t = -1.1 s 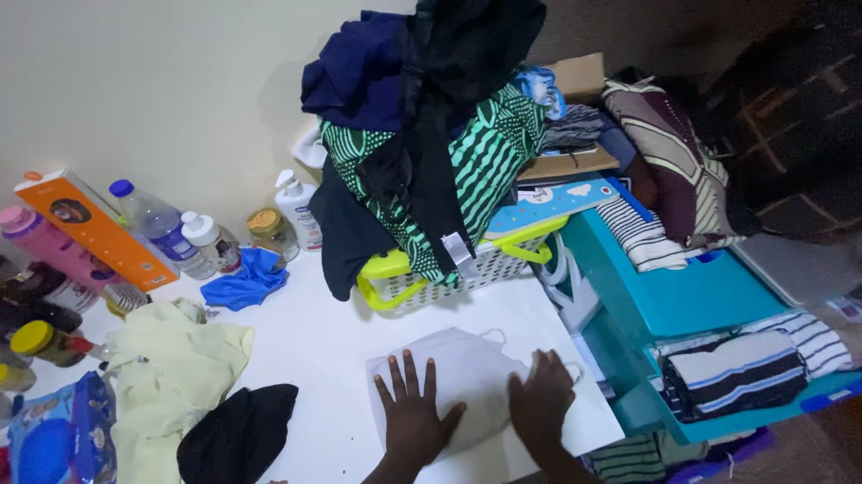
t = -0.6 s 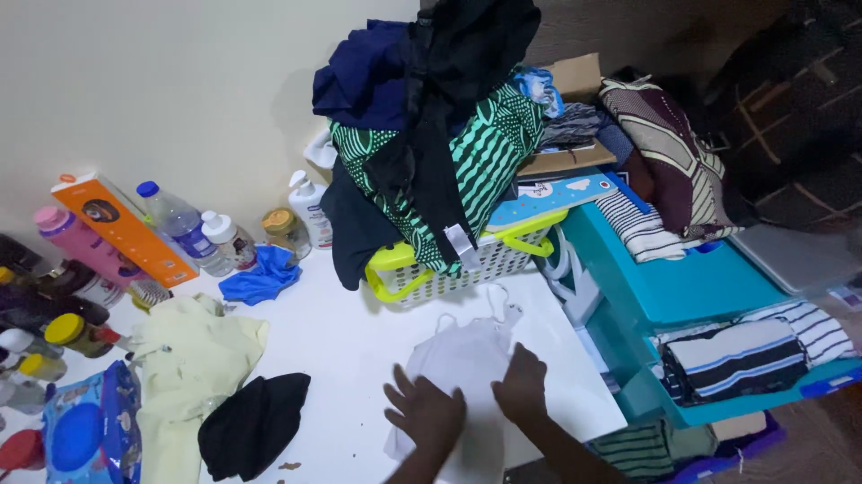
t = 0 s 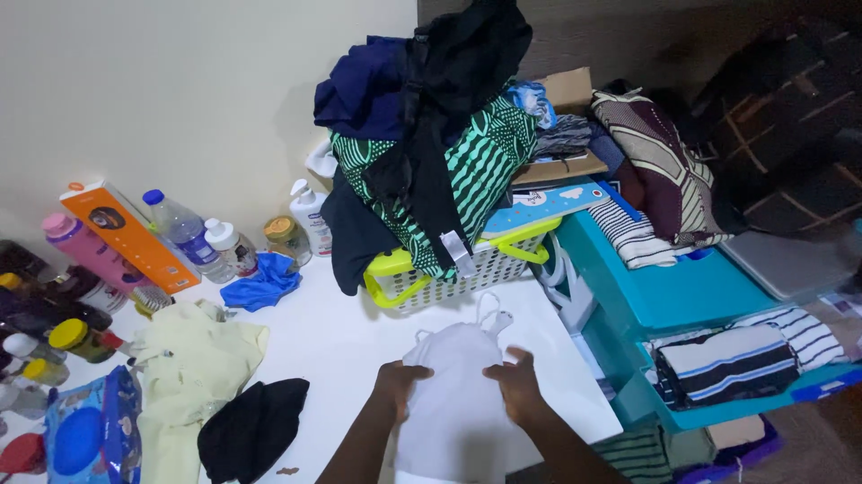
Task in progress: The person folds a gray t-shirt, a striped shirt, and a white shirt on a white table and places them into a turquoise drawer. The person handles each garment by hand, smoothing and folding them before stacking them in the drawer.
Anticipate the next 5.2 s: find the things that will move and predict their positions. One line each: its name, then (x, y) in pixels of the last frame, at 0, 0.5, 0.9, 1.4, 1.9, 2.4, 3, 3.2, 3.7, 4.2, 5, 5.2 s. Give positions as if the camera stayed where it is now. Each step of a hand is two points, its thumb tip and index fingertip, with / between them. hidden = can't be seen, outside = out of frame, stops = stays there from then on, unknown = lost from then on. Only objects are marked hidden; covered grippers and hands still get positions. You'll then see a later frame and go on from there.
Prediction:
white camisole top: (455, 397) (452, 396) (456, 380) (447, 396) (449, 401) (440, 399) (438, 399) (437, 401) (439, 404) (447, 415) (450, 405) (445, 405)
left hand: (429, 375)/(422, 373) (423, 377)/(415, 327) (425, 369)/(425, 349) (417, 447)/(423, 434) (447, 457)/(438, 429) (464, 477)/(438, 413) (441, 439)/(440, 409) (441, 439)/(441, 411) (459, 455)/(434, 402) (445, 451)/(441, 411) (447, 435)/(444, 407) (448, 441)/(445, 409)
right hand: (487, 371)/(507, 350) (475, 389)/(483, 338) (486, 367)/(484, 345) (495, 413)/(476, 401) (510, 429)/(475, 413) (454, 428)/(453, 394) (434, 368)/(435, 335) (434, 364)/(429, 349) (457, 426)/(444, 418) (417, 376)/(417, 373) (413, 379)/(414, 376) (416, 368)/(418, 367)

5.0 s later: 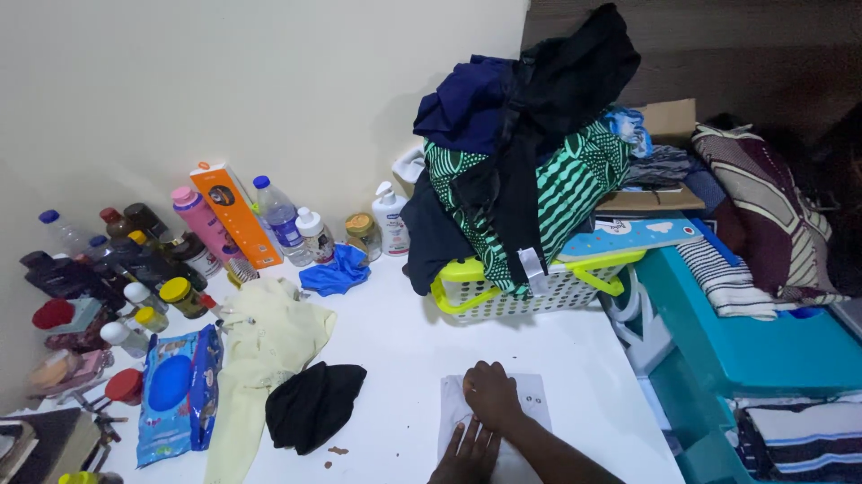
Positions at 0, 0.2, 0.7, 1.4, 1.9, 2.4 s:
white camisole top: (501, 428) (496, 427) (494, 414) (498, 413) (491, 412) (490, 405)
left hand: (493, 458)/(494, 428) (494, 464)/(494, 430) outside/(486, 416) outside/(489, 411) outside/(481, 408) (474, 458)/(482, 423)
right hand: (468, 393)/(469, 390) (472, 382)/(474, 382) (504, 378)/(502, 382) (558, 477)/(551, 467) (489, 453)/(494, 401) (541, 463)/(509, 412)

